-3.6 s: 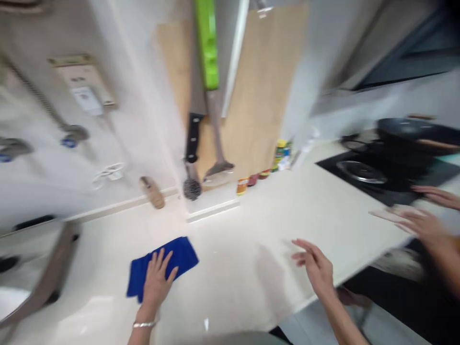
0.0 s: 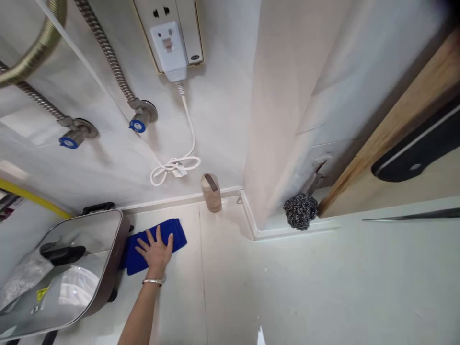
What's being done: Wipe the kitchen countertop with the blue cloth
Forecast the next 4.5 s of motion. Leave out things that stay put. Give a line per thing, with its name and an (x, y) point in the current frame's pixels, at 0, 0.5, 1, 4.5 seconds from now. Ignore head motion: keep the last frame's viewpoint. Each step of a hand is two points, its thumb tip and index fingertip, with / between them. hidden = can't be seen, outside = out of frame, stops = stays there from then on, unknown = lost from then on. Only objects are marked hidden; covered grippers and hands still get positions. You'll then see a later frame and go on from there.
blue cloth: (152, 245) (161, 219) (190, 234) (185, 248)
left hand: (168, 234)/(156, 227) (177, 212)/(166, 208) (208, 232)/(196, 219) (202, 243)/(193, 229)

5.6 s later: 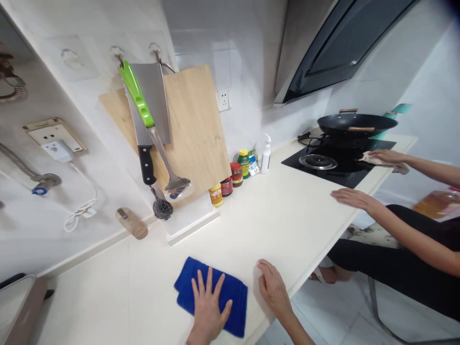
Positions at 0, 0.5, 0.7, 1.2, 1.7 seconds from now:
blue cloth: (211, 295) (191, 311) (183, 317) (159, 335) (224, 314)

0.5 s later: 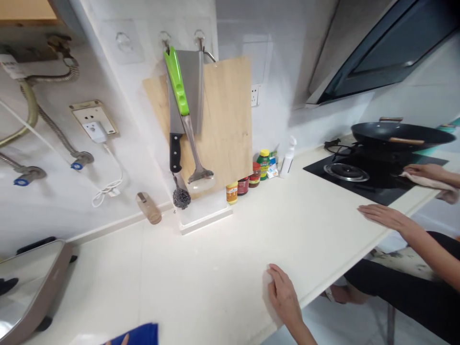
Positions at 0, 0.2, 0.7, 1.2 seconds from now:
blue cloth: (197, 299) (189, 304) (165, 315) (229, 309)

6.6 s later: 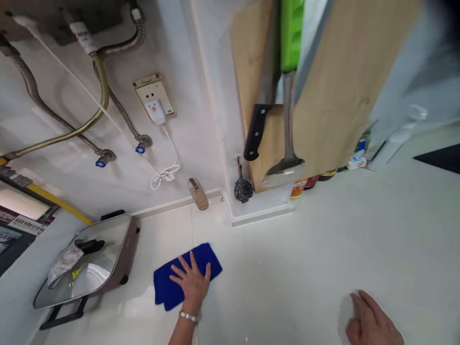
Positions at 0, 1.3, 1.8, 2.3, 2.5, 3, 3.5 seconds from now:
blue cloth: (187, 276) (216, 256) (223, 228) (232, 253) (265, 286) (253, 341) outside
left hand: (204, 265)/(188, 254) (221, 249)/(214, 235) (225, 221)/(221, 209) (235, 244)/(231, 230) (277, 280)/(269, 256) outside/(261, 311) outside/(175, 335)

